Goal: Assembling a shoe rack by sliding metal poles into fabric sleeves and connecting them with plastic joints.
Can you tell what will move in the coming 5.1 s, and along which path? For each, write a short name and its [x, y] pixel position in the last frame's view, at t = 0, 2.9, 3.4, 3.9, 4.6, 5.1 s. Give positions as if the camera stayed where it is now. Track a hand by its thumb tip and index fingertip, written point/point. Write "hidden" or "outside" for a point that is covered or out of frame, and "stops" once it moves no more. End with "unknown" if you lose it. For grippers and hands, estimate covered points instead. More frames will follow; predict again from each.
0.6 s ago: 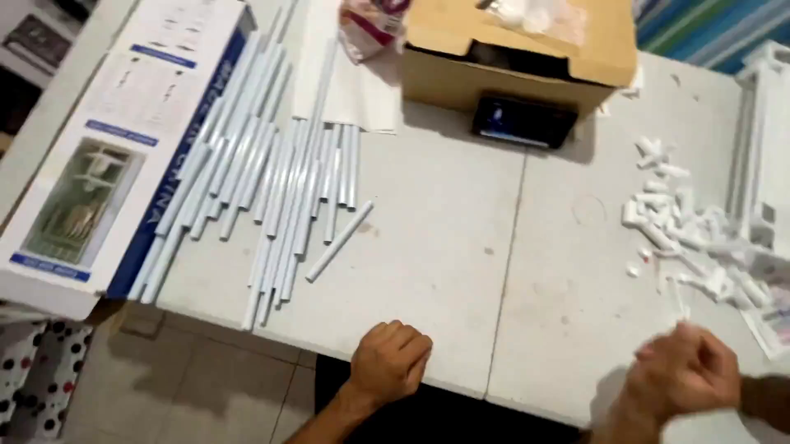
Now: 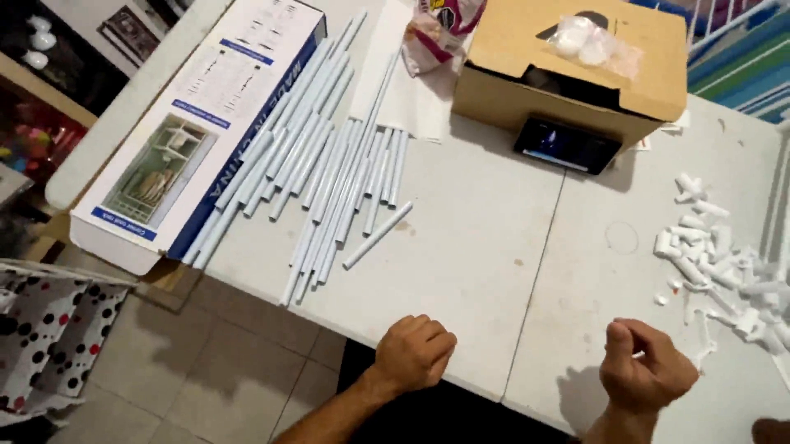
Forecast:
left hand: [446, 343]/[444, 349] outside [537, 394]/[568, 381] [545, 349]/[554, 341] [376, 109]/[376, 76] [351, 110]/[354, 92]
right hand: [622, 319]/[620, 326] [566, 398]/[559, 387] [573, 385]/[572, 373] [592, 269]/[554, 287] [509, 252]/[509, 265] [507, 253]/[509, 264]

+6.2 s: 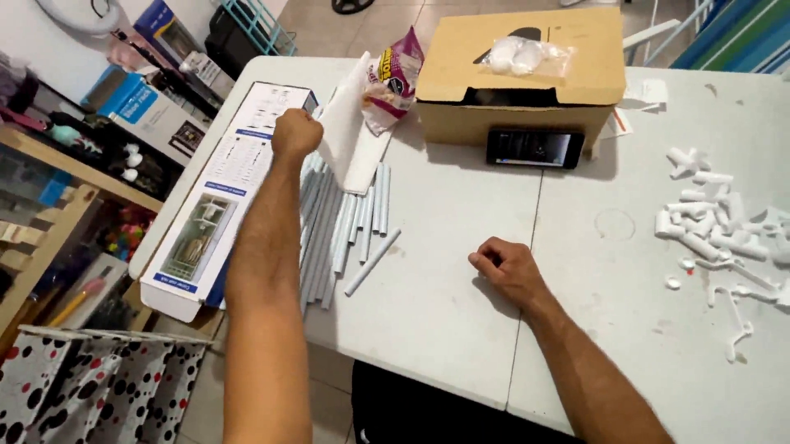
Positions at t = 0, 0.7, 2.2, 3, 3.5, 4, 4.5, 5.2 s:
pink and white snack bag: [393, 84] [393, 84] [552, 53] outside stops
white fabric shelf sheet: [353, 128] [346, 134] [370, 124] [370, 124] [370, 124] [356, 130] [336, 102] [538, 249]
left hand: [310, 128]/[312, 127] [326, 113]/[328, 88] [575, 77]/[590, 63] outside [461, 228]/[467, 211] [386, 179]/[379, 154] [294, 97]/[297, 80] [424, 284]/[422, 279]
right hand: [474, 257]/[479, 269] [475, 256]/[482, 265] [480, 250]/[484, 259] [474, 258]/[479, 259] [471, 254]/[478, 258] [467, 248]/[474, 254] [470, 250]/[475, 258] [568, 261]/[578, 216]

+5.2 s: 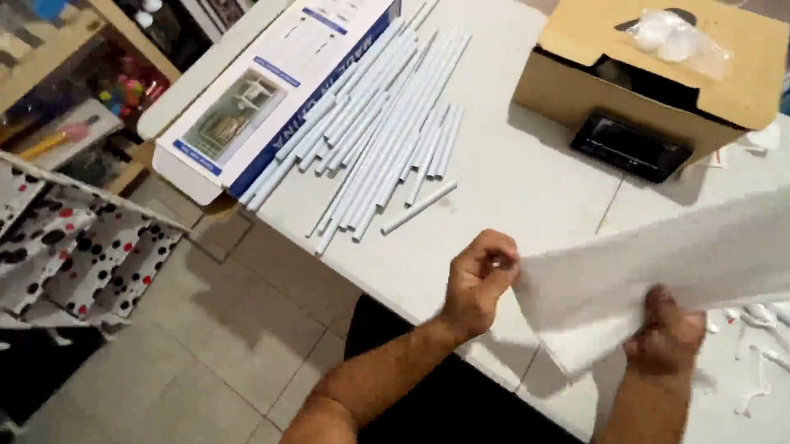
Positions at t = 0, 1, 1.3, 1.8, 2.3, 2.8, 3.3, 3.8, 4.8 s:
white fabric shelf sheet: [654, 271] [555, 310] [556, 288] [550, 295] stops
left hand: [507, 264]/[512, 260] [500, 324]/[528, 288] [432, 251]/[447, 232] [413, 224]/[415, 208] [380, 199]/[371, 176] [404, 213]/[394, 174] [376, 195]/[369, 174] [354, 201]/[347, 198] [325, 173]/[326, 170]
right hand: [655, 289]/[675, 245] [577, 334]/[576, 347] [676, 360]/[676, 362] [668, 372]/[689, 369] [656, 369]/[677, 367] stops

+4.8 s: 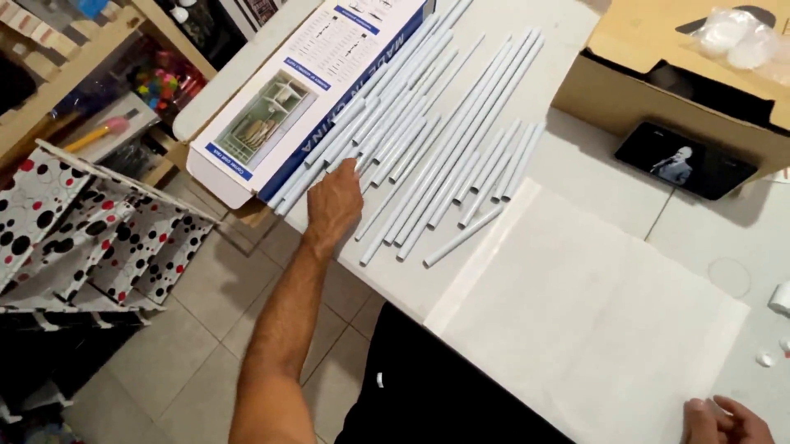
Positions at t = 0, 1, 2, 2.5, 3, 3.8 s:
pair of long thin white poles: hidden hidden hidden [362, 103] [347, 123] [760, 368]
left hand: [353, 177]/[354, 174] [380, 164]/[375, 160] [372, 180]/[365, 180] [313, 176]/[316, 172] [301, 198]/[295, 210] [591, 270]/[588, 240]

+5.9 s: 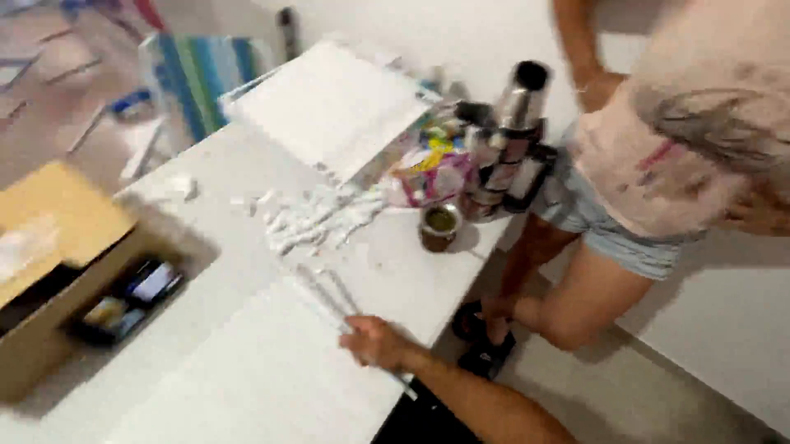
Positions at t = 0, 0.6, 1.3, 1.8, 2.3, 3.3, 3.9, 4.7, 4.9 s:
pair of long thin white poles: [348, 323] [314, 295] [317, 301] [316, 302] [321, 299] [326, 311] [325, 298] stops
left hand: [71, 403]/[13, 393] outside outside outside [62, 432]/[10, 437] outside [177, 331]/[148, 313] [169, 341]/[137, 326] [178, 410]/[129, 390]

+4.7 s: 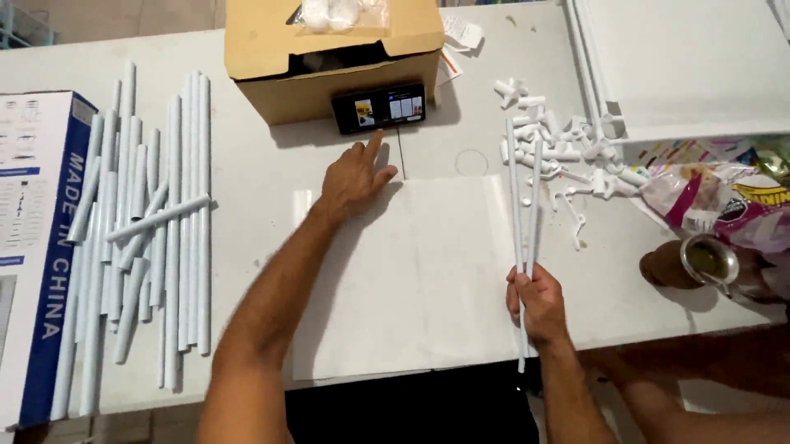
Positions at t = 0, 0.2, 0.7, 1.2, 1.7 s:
left hand: [394, 164]/[377, 133] [371, 221]/[353, 178] [344, 345]/[322, 314] [344, 347]/[322, 314] [330, 364]/[306, 327]
right hand: [521, 274]/[510, 282] [524, 274]/[512, 281] [513, 280]/[502, 279] [509, 280]/[501, 278] [506, 283]/[500, 279]

